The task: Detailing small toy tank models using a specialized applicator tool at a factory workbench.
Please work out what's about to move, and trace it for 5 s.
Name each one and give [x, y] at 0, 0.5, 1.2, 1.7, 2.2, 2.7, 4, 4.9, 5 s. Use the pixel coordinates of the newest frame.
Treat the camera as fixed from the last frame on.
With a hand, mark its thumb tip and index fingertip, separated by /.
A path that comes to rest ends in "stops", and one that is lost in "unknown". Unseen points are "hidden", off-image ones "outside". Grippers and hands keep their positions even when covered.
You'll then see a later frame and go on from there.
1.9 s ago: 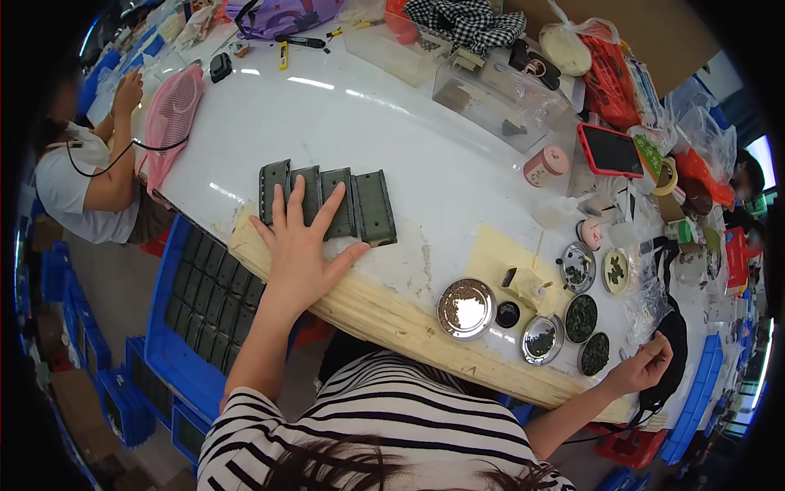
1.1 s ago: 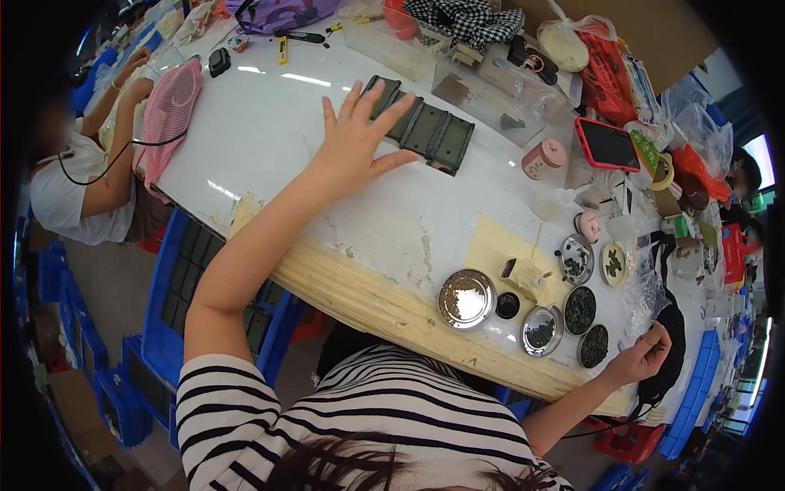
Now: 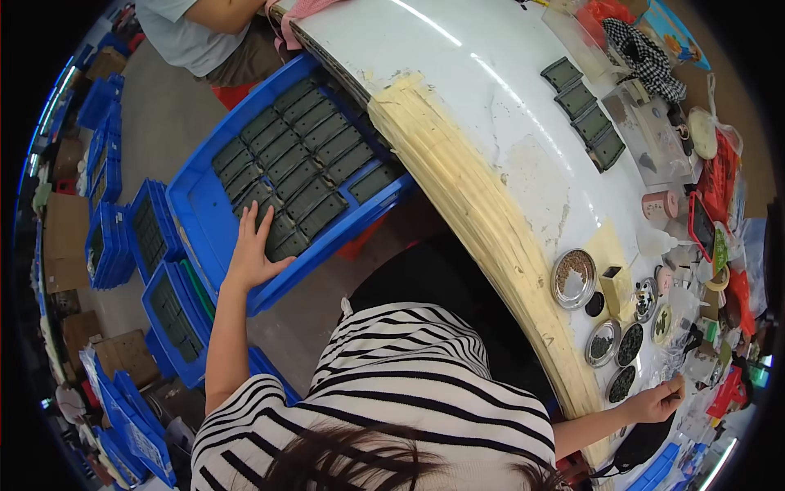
row of green tank hulls: [272, 228] [271, 234] [237, 239] [397, 42] [593, 110] stops
row of green tank hulls: [245, 184] [245, 184] [245, 184] hidden hidden hidden [246, 190] [490, 46] [579, 84]
left hand: [290, 263]/[272, 207] [286, 264]/[279, 220] [240, 243]/[233, 211] [403, 80]/[396, 27] [609, 146]/[604, 99] [351, 37]/[331, 23] [244, 204]/[237, 198] [480, 49]/[468, 40] [567, 81]/[553, 63]
right hand: [681, 380]/[679, 376] [678, 380]/[677, 376] [674, 384]/[675, 378] [674, 389]/[673, 383] [671, 395]/[668, 390] [673, 397]/[672, 392] [676, 387]/[674, 383] [673, 397]/[670, 391] [673, 396]/[670, 390]

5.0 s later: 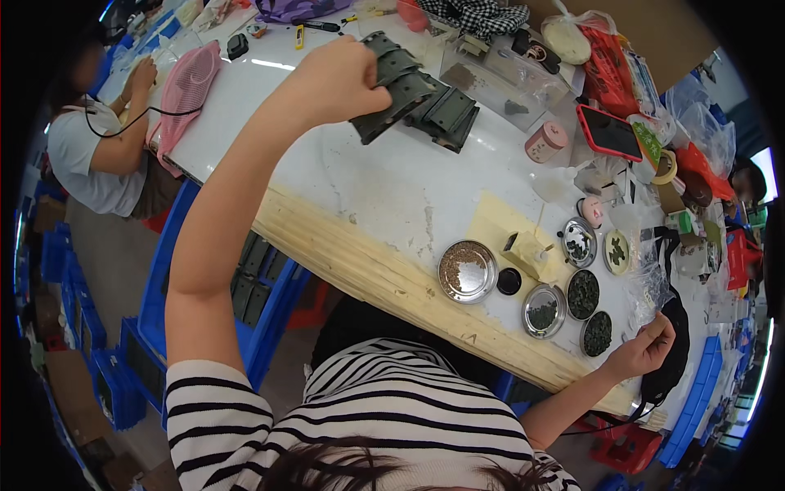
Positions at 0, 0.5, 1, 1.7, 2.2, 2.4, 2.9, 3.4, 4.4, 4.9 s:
row of green tank hulls: [388, 86] [433, 85] [419, 91] stops
single green tank hull: [169, 281] [169, 281] [169, 281] [171, 283] [161, 283] [168, 220] [478, 266] [480, 321] [452, 278] [461, 290]
metal tweezers: hidden hidden hidden hidden hidden [649, 381] [610, 362] [538, 370] [576, 330] [575, 327]
left hand: [368, 94]/[350, 87] [438, 91]/[433, 77] [316, 94]/[304, 80] [177, 294]/[164, 274] [175, 286]/[160, 281] [187, 226]/[179, 209] [491, 288]/[502, 240] [486, 321]/[503, 281] [465, 263]/[475, 246] [475, 278]/[484, 277]
right hand: [662, 319]/[657, 314] [660, 322]/[655, 317] [663, 319]/[659, 315] [671, 317]/[669, 310] [659, 349]/[659, 342] [660, 368]/[658, 350] [632, 412]/[606, 348] [483, 379]/[519, 368] [558, 313]/[561, 308] [558, 310]/[559, 307]

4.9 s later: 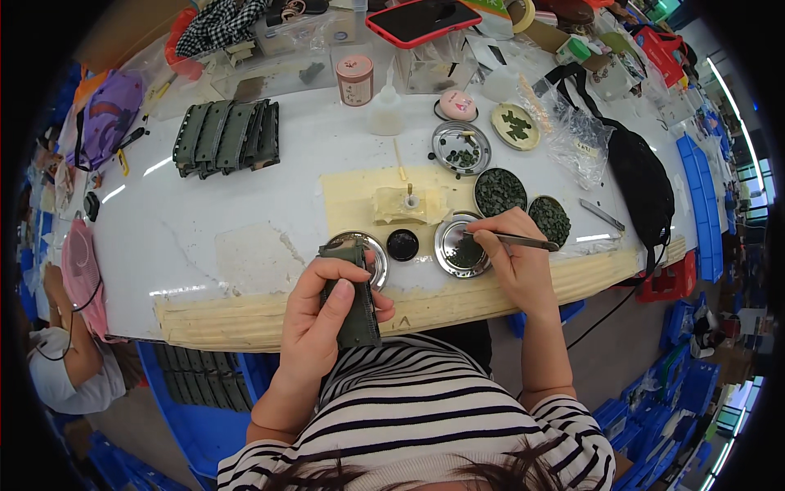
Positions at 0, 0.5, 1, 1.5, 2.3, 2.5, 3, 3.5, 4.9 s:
single green tank hull: [351, 295] [379, 290] [382, 292] [387, 297] [389, 298] [392, 300] [393, 301] [392, 302] [355, 293]
metal tweezers: [510, 239] [491, 272] [473, 292] [464, 311] [464, 325] [465, 329] [469, 312] [468, 315] [509, 262]
left hand: [344, 282]/[357, 271] [377, 281]/[387, 293] [370, 278]/[383, 297] [360, 268]/[379, 299] [366, 267]/[384, 295] [368, 270]/[385, 299] [368, 269]/[388, 298] [367, 268]/[387, 297] [353, 310]/[343, 244]
right hand: [478, 235]/[479, 230] [439, 283]/[420, 284] [414, 303]/[398, 292] [417, 325]/[397, 293] [409, 329]/[391, 296] [407, 336]/[395, 298] [408, 326]/[396, 292] [406, 326]/[393, 293] [467, 251]/[448, 247]

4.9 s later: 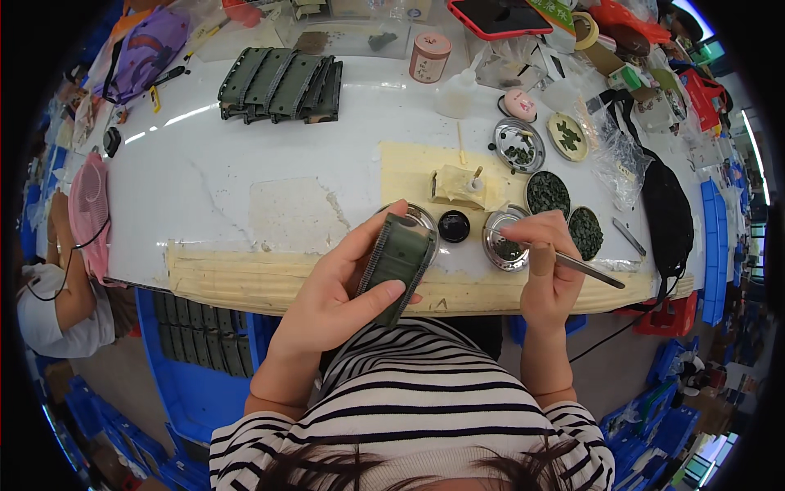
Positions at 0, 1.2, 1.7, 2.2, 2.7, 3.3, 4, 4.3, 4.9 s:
single green tank hull: [395, 268] [383, 247] [379, 252] [381, 254] [379, 254] [379, 251] [384, 256] [392, 257] [391, 254]
metal tweezers: [563, 259] [531, 273] [527, 282] [528, 280] [524, 279] [519, 285] [520, 302] [515, 322] [513, 319]
left hand: [404, 282]/[400, 213] [367, 234]/[357, 193] [359, 232]/[369, 208] [365, 234]/[370, 212] [365, 233]/[369, 214] [365, 231]/[371, 215] [372, 236]/[378, 216] [375, 234]/[388, 214] [377, 233]/[387, 214]
right hand: [526, 241]/[506, 235] [505, 266]/[467, 259] [498, 276]/[462, 268] [482, 272]/[462, 263] [492, 270]/[458, 262] [466, 277]/[453, 260] [469, 283]/[459, 270] [466, 315]/[461, 288] [464, 306]/[460, 282]

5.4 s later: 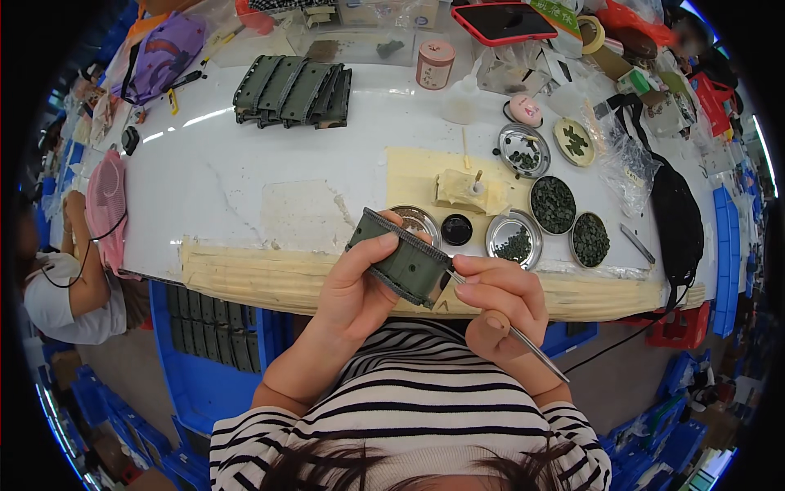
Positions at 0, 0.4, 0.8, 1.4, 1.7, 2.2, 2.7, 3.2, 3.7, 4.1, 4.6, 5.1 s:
single green tank hull: [399, 258] [398, 255] [397, 257] [342, 236] [331, 230] [344, 240] [344, 241] [395, 262] [406, 259] [409, 258] [410, 266] [422, 272]
metal tweezers: [509, 327] [507, 329] [507, 328] [525, 287] [458, 271] [482, 262] [450, 268] [491, 258] [475, 305] [460, 320] [468, 315] [505, 269]
left hand: [385, 236]/[393, 216] [383, 235]/[396, 215] [381, 237]/[395, 216] [329, 224]/[333, 198] [324, 223]/[327, 197] [331, 228]/[338, 205] [323, 223]/[342, 225] [382, 234]/[401, 258] [392, 228]/[411, 252] [395, 227]/[415, 248] [400, 232]/[425, 255] [416, 240]/[431, 265]
right hand: [474, 304]/[464, 283] [469, 307]/[463, 286] [469, 300]/[462, 285] [475, 275]/[468, 259] [420, 268]/[425, 262] [431, 254]/[435, 250] [418, 269]/[424, 263] [439, 252]/[431, 247] [423, 291]/[422, 258] [416, 297]/[415, 262] [425, 296]/[420, 263] [467, 260]/[448, 254]

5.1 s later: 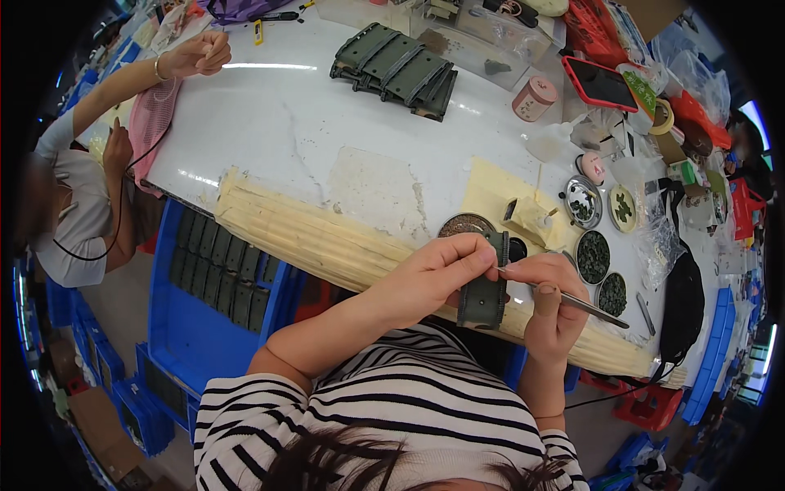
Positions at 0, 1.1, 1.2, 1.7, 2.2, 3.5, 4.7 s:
single green tank hull: [483, 280] [492, 275] [492, 274] [480, 263] [434, 220] [461, 225] [465, 232]
metal tweezers: [563, 297] [563, 304] [564, 305] [590, 294] [557, 287] [547, 320] [529, 345]
left hand: [490, 249]/[492, 276] [488, 240]/[493, 270] [488, 239]/[494, 270] [486, 258]/[484, 202] [439, 217]/[438, 179] [456, 212]/[466, 192] [461, 222]/[470, 193]
right hand: [536, 281]/[517, 271] [521, 289]/[518, 268] [522, 288]/[519, 269] [568, 275]/[549, 266] [532, 262]/[529, 258] [520, 301]/[505, 279] [487, 320]/[497, 293]

